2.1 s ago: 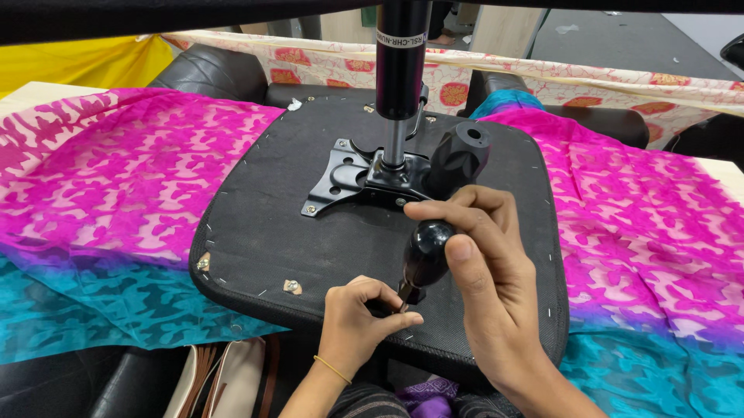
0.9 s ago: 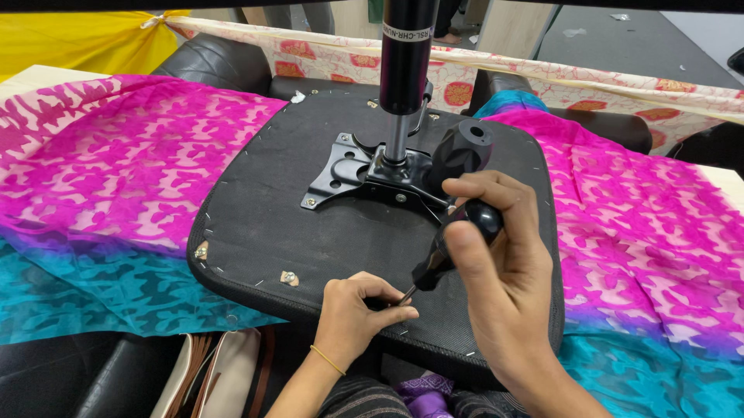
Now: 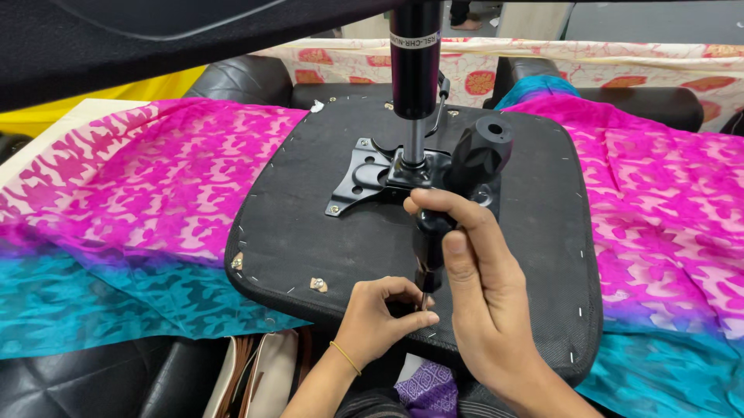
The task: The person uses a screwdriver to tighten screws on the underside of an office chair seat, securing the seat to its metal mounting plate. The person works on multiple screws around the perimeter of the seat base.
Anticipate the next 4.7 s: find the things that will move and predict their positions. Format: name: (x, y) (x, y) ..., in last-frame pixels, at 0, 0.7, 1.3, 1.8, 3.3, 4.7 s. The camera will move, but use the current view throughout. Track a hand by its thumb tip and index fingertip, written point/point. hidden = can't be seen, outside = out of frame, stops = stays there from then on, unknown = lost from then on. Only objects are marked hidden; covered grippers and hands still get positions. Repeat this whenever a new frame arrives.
black-handled screwdriver: (429, 253) (443, 234) (429, 244) (465, 241) (501, 265) (485, 260)
left hand: (435, 316)/(427, 305) (440, 327)/(435, 309) (448, 329)/(428, 310) (423, 319)/(425, 308) (438, 301)/(414, 308) (437, 315)/(425, 306)
right hand: (451, 236)/(425, 202) (468, 200)/(440, 183) (449, 230)/(427, 210) (489, 215)/(467, 180) (539, 260)/(581, 270) (522, 263)/(548, 258)

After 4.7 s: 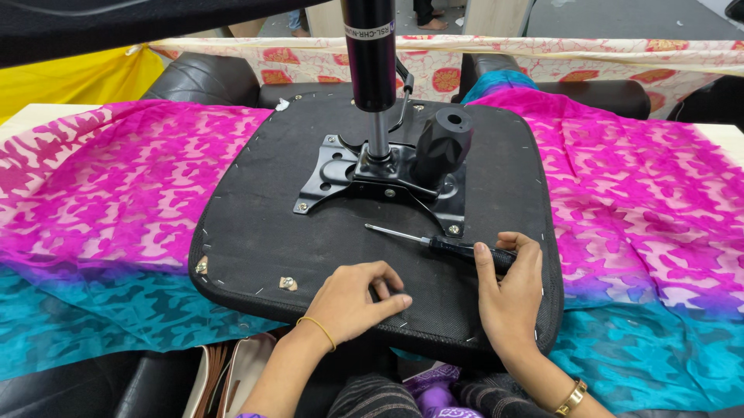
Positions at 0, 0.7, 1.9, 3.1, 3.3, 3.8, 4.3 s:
black-handled screwdriver: (448, 246) (445, 246) (436, 244) stops
left hand: (403, 302)/(392, 295) (403, 296)/(389, 291) (402, 287)/(384, 305) (399, 313)/(394, 294) (413, 313)/(414, 306) (406, 310)/(401, 297) (398, 309)/(412, 305)
right hand: (481, 246)/(505, 241) (479, 245)/(501, 241) (472, 247)/(483, 247) stops

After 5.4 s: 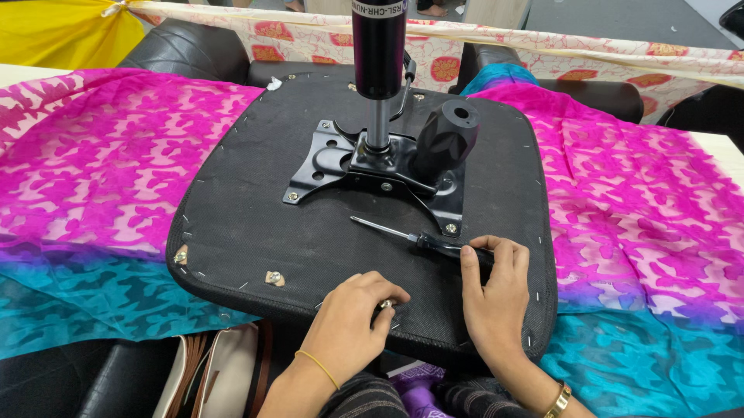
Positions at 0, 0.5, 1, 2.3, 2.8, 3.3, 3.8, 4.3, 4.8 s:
left hand: (396, 307)/(404, 298) (394, 305)/(404, 295) (397, 308)/(402, 277) (400, 291)/(376, 303) (398, 297)/(379, 303) (395, 303)/(390, 298) (391, 301)/(386, 296) (397, 302)/(384, 292) (398, 294)/(375, 290)
right hand: (467, 247)/(476, 247) (467, 248)/(476, 246) (466, 247)/(477, 247) (468, 248)/(477, 246) (468, 248)/(477, 246) (466, 247)/(475, 245) (467, 249)/(476, 247) (463, 248)/(478, 245) (445, 265)/(459, 244)

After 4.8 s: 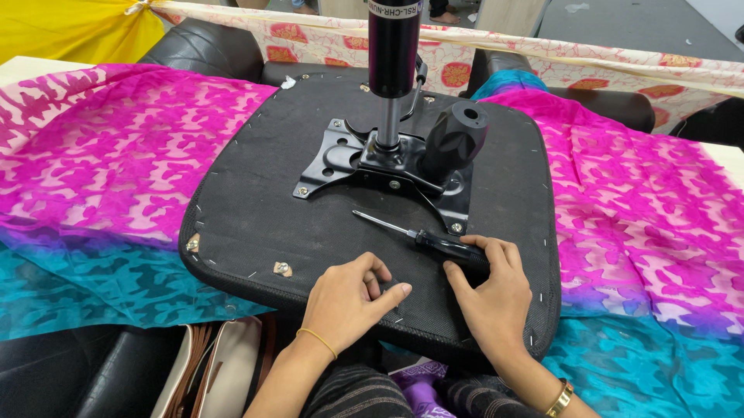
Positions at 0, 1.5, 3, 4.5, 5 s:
black-handled screwdriver: (428, 238) (525, 181) (502, 152) (510, 146) (489, 140)
left hand: (403, 290)/(381, 286) (453, 248)/(453, 206) (464, 224)/(460, 221) (468, 225)/(466, 217) (467, 227)/(467, 221)
right hand: (451, 263)/(465, 243) (525, 174)/(590, 115) (494, 146)/(527, 90) (558, 65)/(520, 91) (519, 66)/(494, 84)

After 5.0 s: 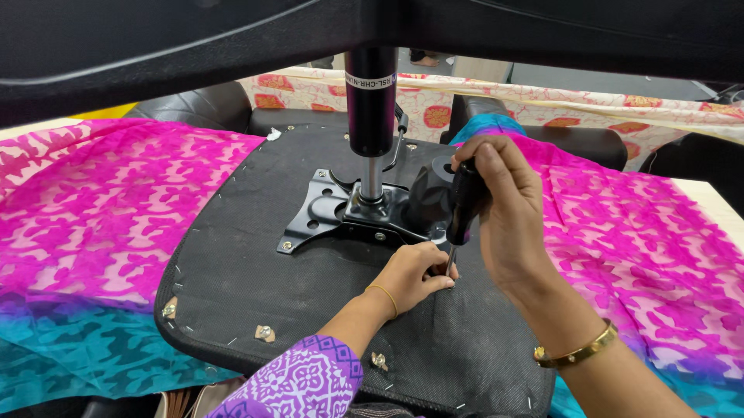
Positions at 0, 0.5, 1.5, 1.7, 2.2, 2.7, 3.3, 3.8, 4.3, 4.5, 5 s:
black-handled screwdriver: (463, 211) (434, 230) (451, 231) (454, 225) (465, 224) (466, 230) (465, 222) (450, 223) (458, 227) (458, 224) (475, 226)
right hand: (486, 144)/(465, 159) (434, 186)/(430, 183) (457, 177)/(446, 184) (468, 176)/(447, 176) (482, 176)/(469, 168) (475, 187)/(477, 175) (482, 179)/(474, 160) (468, 184)/(446, 173) (468, 190)/(458, 175) (482, 187)/(459, 181) (507, 187)/(482, 172)

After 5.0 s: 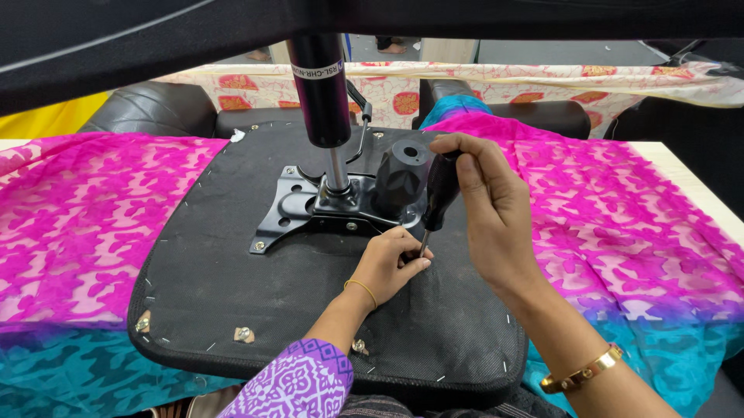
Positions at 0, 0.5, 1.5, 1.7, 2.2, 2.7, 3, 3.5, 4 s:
black-handled screwdriver: (438, 200) (435, 199) (433, 196) (438, 196) (435, 212) (425, 225) (451, 214) (414, 213) (405, 216)
right hand: (463, 158)/(439, 147) (446, 165)/(431, 137) (443, 159)/(433, 137) (464, 157)/(441, 141) (463, 176)/(427, 172) (450, 200)/(432, 200) (466, 174)/(470, 167) (403, 199)/(403, 178) (408, 195)/(395, 177)

